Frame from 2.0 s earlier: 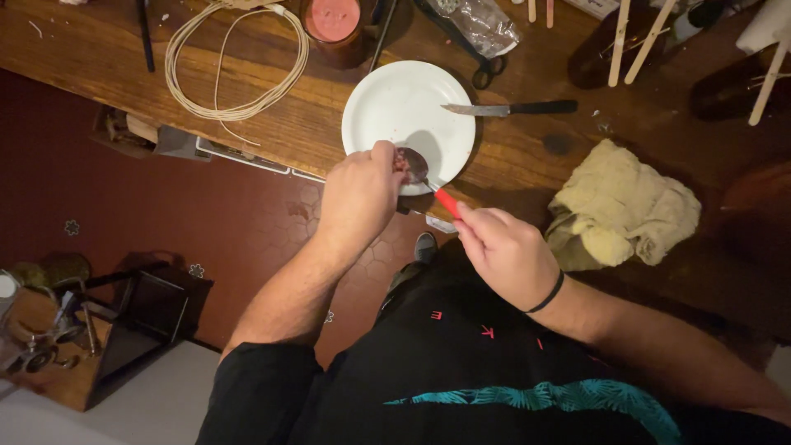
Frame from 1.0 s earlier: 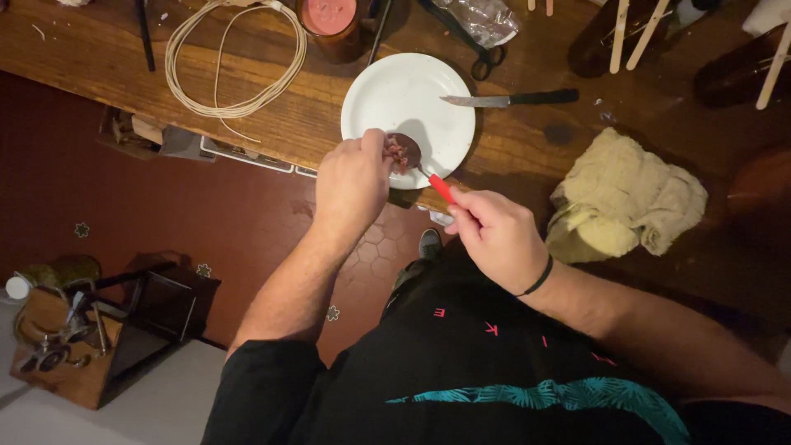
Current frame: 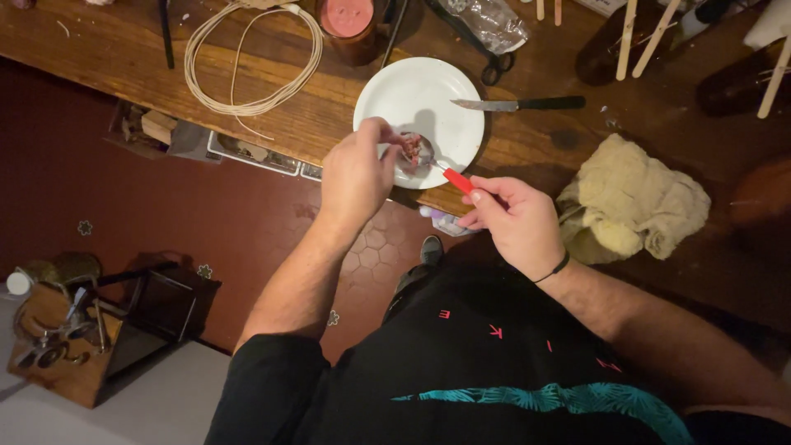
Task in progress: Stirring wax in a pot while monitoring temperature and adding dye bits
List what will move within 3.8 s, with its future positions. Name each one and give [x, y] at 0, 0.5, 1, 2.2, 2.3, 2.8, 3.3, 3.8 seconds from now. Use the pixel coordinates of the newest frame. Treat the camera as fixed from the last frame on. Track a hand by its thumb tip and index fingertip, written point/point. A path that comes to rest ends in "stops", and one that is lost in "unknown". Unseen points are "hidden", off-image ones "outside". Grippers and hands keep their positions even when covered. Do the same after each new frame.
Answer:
red-handled spoon: [447, 173] [537, 181] [746, 263] outside outside outside outside outside
pale yellow cloth: [633, 201] [633, 201] [633, 201] [633, 201] [633, 201] [633, 201] [633, 201] [658, 193]
pink dye bits: [410, 150] [491, 142] [697, 209] outside stops
left hand: [400, 152]/[387, 134] [381, 156]/[383, 125] [399, 178]/[396, 172] outside outside outside outside [727, 228]/[706, 185]
right hand: [474, 194]/[472, 179] [576, 211]/[570, 193] outside/[790, 287] outside outside outside outside outside

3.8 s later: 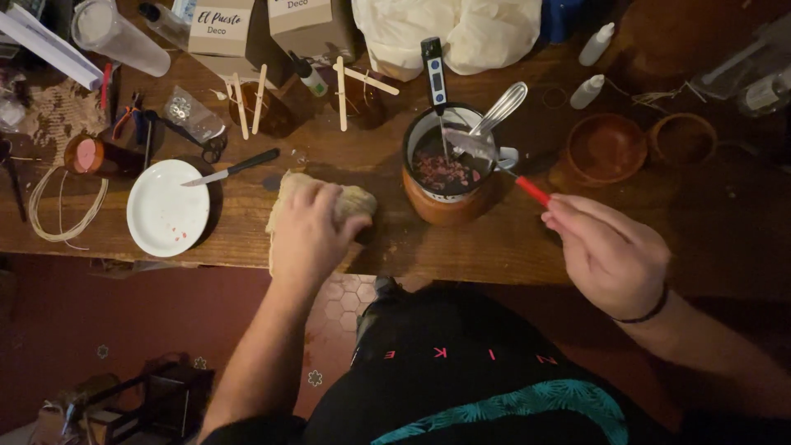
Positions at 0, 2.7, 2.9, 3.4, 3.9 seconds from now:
red-handled spoon: [518, 179] [204, 211] stops
pale yellow cloth: [319, 208] [273, 281] [292, 250] [304, 257] [308, 257]
left hand: [366, 219]/[338, 192] [385, 248]/[405, 233] [370, 235]/[375, 229] [297, 283]/[304, 284] [306, 328]/[310, 297]
right hand: [557, 213]/[553, 206] [296, 234]/[315, 223] [334, 237]/[349, 232] [334, 294]/[344, 235] [326, 235]/[341, 218]

